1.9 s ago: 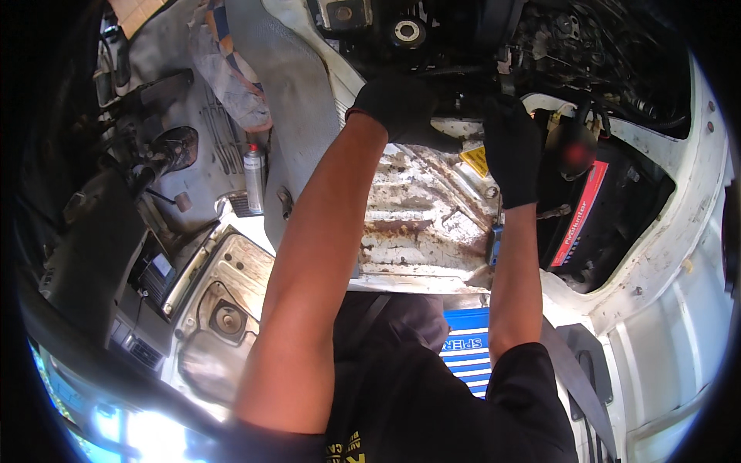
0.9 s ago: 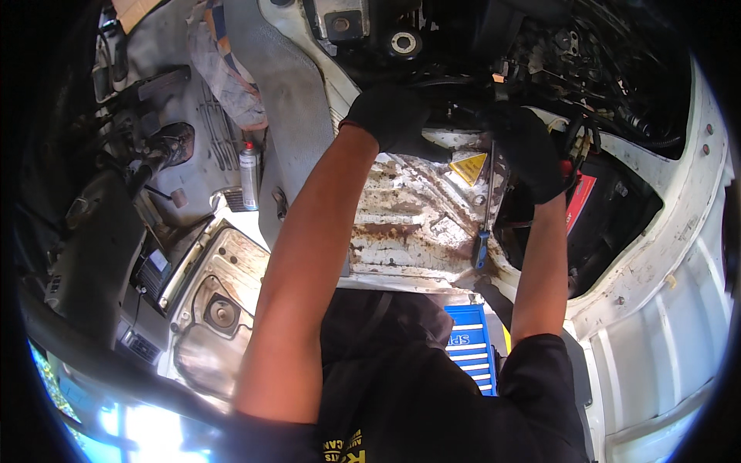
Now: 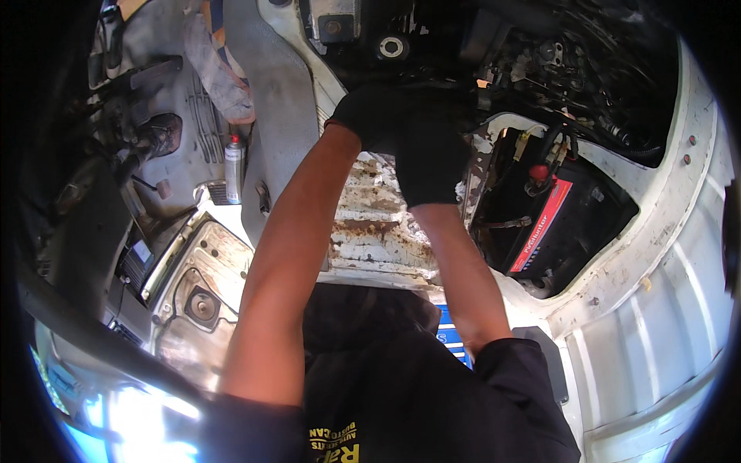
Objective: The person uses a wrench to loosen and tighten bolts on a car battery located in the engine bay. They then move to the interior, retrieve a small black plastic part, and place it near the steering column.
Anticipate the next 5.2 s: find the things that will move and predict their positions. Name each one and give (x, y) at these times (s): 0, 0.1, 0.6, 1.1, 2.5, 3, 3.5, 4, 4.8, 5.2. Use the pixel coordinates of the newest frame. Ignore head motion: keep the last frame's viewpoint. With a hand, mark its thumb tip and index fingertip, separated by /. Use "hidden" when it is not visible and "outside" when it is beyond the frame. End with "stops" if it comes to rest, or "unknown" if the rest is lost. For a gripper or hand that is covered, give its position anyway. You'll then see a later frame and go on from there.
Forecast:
left hand: (401, 121)/(392, 109) (414, 133)/(399, 113) (425, 154)/(400, 121) (417, 139)/(399, 114) (418, 132)/(409, 107) (428, 150)/(406, 114) (427, 142)/(405, 107) (421, 147)/(400, 112) (427, 149)/(408, 111) (427, 148)/(415, 112)
right hand: (413, 134)/(412, 126) (427, 136)/(425, 126) (467, 131)/(469, 126) (434, 135)/(436, 126) (427, 123)/(427, 117) (468, 134)/(465, 118) (463, 133)/(457, 119) (440, 131)/(439, 120) (470, 137)/(472, 132) (450, 135)/(452, 132)

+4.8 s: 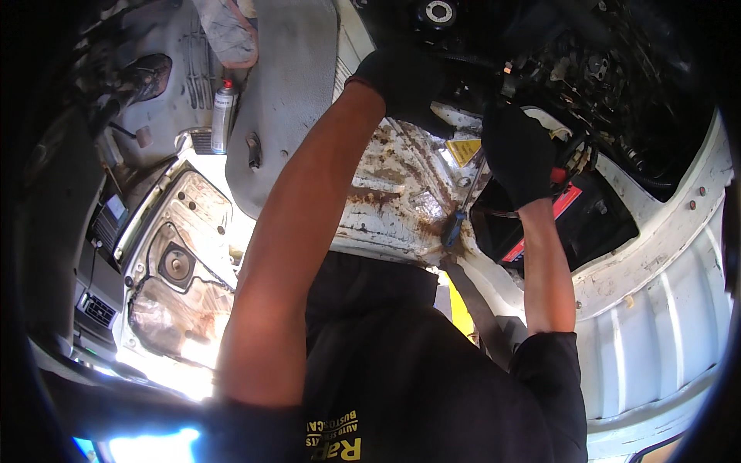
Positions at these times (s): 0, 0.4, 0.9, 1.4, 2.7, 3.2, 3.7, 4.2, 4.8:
chrome ratchet wrench with black handle: (482, 102) (474, 103) (487, 102) (477, 103) (401, 196) stops
left hand: (445, 122)/(430, 79) (445, 121)/(438, 81) (446, 122)/(437, 81) (448, 110)/(435, 76) (439, 50)/(441, 32) (452, 53)/(438, 45) (449, 53)/(435, 47) (449, 53)/(440, 46) (446, 52)/(438, 42)
right hand: (493, 120)/(495, 115) (475, 114)/(477, 111) (502, 123)/(493, 100) (485, 109)/(495, 117) (412, 202)/(414, 192) (448, 71)/(446, 59) (437, 61)/(435, 49) (450, 65)/(447, 54) (418, 68)/(415, 55)

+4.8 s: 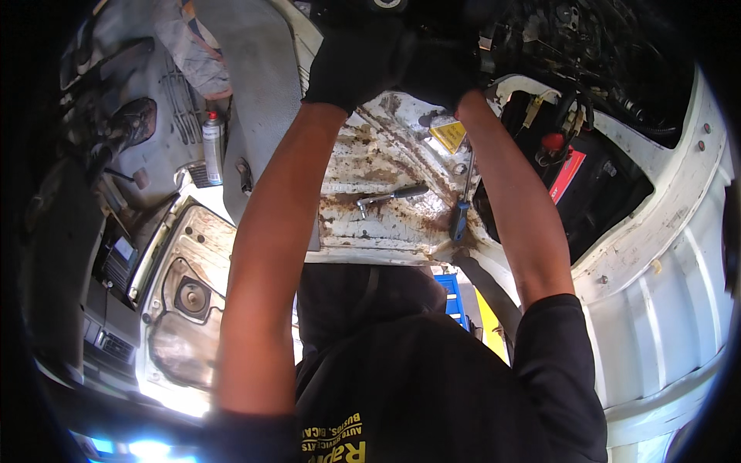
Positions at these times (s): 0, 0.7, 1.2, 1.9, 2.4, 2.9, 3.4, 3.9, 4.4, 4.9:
left hand: (409, 42)/(399, 34) (410, 38)/(399, 33) (385, 48)/(386, 20) (394, 51)/(401, 26) (399, 51)/(404, 28) (405, 51)/(407, 28) (404, 53)/(405, 31) (407, 55)/(405, 36) stops
right hand: (390, 66)/(385, 54) (411, 65)/(407, 52) (461, 57)/(458, 41) (458, 78)/(456, 62) (459, 72)/(456, 58) (471, 83)/(469, 71) (463, 79)/(460, 67) (460, 73)/(458, 63) (456, 68)/(456, 59) (486, 78)/(494, 74)

